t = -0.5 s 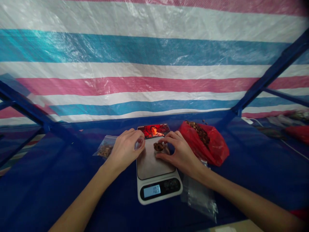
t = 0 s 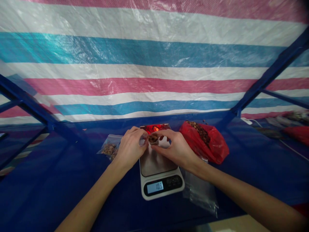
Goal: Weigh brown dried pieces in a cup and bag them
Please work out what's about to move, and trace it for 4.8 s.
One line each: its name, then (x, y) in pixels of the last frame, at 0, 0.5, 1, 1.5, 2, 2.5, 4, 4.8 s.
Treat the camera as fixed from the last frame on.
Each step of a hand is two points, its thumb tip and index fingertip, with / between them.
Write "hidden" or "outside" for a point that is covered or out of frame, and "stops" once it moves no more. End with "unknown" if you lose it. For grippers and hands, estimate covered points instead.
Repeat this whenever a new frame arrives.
small clear plastic cup: (154, 140) (146, 137) (141, 134) (144, 131) (171, 129) hidden hidden hidden
small clear zip bag: (144, 140) (140, 137) (135, 135) (136, 135) (129, 132) (131, 132) (123, 130) (128, 134)
left hand: (144, 140)/(147, 137) (141, 140)/(144, 136) (142, 135)/(143, 130) (146, 135)/(145, 135) (138, 129)/(136, 129) (139, 130)/(138, 129) (135, 128)/(134, 127) (140, 134)/(138, 134)
right hand: (153, 146)/(151, 138) (149, 141)/(142, 135) (152, 132)/(134, 133) (150, 127)/(138, 130) (170, 132)/(169, 128) (159, 149)/(156, 150) (143, 143)/(137, 144) (130, 129)/(127, 132)

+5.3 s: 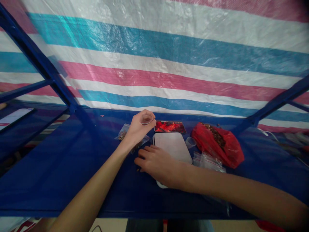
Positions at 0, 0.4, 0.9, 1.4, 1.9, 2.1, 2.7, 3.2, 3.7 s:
small clear zip bag: (146, 121) (147, 122) (152, 123) (178, 109) (184, 100) (179, 100) (179, 102) (178, 107) (180, 109)
left hand: (157, 121)/(154, 119) (158, 124)/(156, 122) (167, 128)/(163, 126) (192, 105)/(184, 100) (194, 100)/(186, 98) (190, 98)/(180, 97) (175, 90)/(173, 98) (179, 95)/(175, 99) (181, 96)/(177, 100)
right hand: (142, 170)/(139, 167) (146, 159)/(143, 160) (159, 122)/(157, 128) (181, 92)/(180, 94) (190, 87)/(188, 97) (189, 88)/(187, 95) (185, 91)/(186, 99) (180, 95)/(181, 102) (186, 95)/(181, 104)

